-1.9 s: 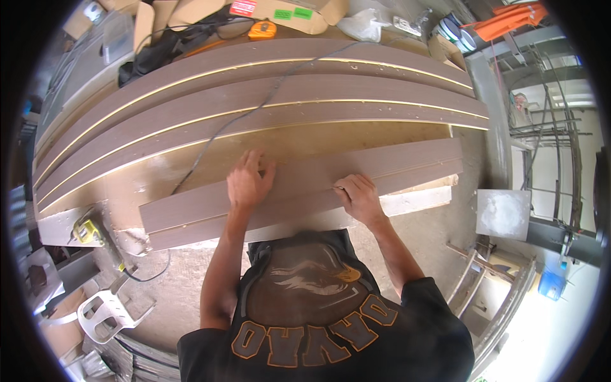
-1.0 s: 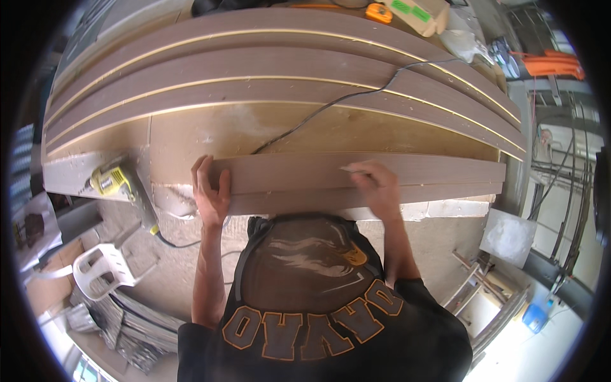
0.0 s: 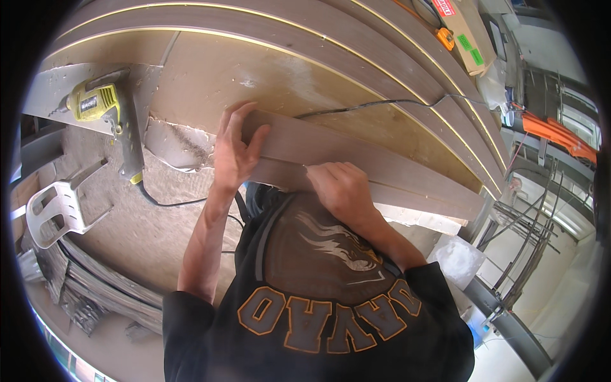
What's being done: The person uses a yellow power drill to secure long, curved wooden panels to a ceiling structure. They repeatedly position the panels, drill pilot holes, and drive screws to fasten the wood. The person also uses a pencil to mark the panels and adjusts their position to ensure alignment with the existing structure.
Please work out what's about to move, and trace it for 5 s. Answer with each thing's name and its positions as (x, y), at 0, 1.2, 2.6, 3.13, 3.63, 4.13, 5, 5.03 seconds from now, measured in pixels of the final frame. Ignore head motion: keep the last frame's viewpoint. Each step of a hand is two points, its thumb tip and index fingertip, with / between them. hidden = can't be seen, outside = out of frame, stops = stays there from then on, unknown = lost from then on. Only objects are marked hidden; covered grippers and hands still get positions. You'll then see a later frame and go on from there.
short brown grooved wooden panel: (368, 170) (353, 160) (375, 161) (388, 177) (396, 179) (400, 184) outside outside
left hand: (265, 126)/(255, 102) (267, 128)/(257, 103) (274, 132)/(264, 106) (359, 185)/(379, 156) (324, 173)/(340, 132) (343, 182)/(364, 142) unknown
right hand: (314, 177)/(315, 173) (313, 172)/(315, 168) (395, 148)/(392, 143) (416, 158)/(421, 159) (425, 193)/(447, 177) (421, 199)/(436, 179) outside outside

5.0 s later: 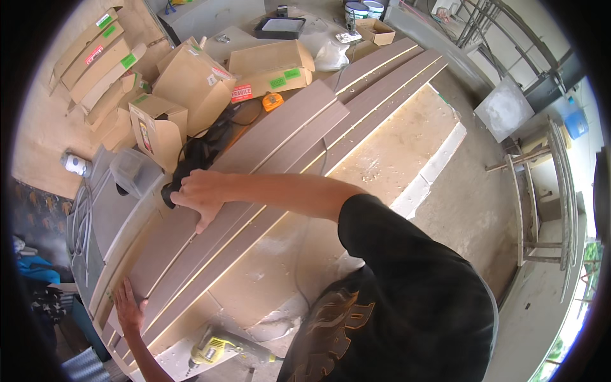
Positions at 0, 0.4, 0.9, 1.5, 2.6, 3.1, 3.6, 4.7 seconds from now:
short brown grooved wooden panel: (218, 180) (203, 206) (192, 206) (201, 199) (198, 205) stops
yellow corded power drill: (216, 348) (216, 348) (216, 348) (216, 348) (216, 348) (216, 348) (216, 348) outside
left hand: (144, 300)/(122, 275) (154, 280)/(140, 260) (156, 276)/(138, 259) (198, 248)/(173, 243) (237, 336)/(221, 339) (269, 287)/(259, 281) (240, 341)/(227, 351) outside
right hand: (203, 226)/(188, 197) (197, 219)/(186, 196) (203, 218)/(198, 197) (272, 127)/(288, 112) (282, 182)/(286, 173) (300, 202)/(300, 198) (357, 187)/(356, 187) (314, 181)/(308, 184)

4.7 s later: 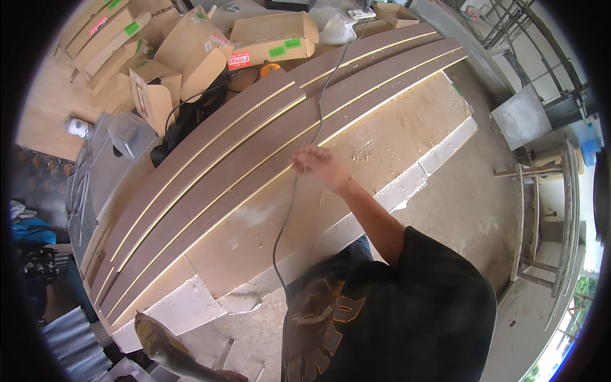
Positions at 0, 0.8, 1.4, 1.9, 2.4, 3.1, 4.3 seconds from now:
yellow corded power drill: (164, 346) (408, 164) (402, 81) (318, 6) (308, 7) (309, 7) (324, 13)
left hand: outside/(219, 371) (355, 171)/(374, 153) (384, 127)/(383, 89) (344, 23)/(326, 11) (339, 19)/(323, 14) (345, 12)/(335, 9) (293, 161)/(286, 156)
right hand: (297, 154)/(291, 157) (424, 156)/(402, 147) (416, 53)/(392, 56) (335, 2)/(320, 4) (326, 8)/(318, 13) (335, 9)/(329, 9) (371, 25)/(366, 24)

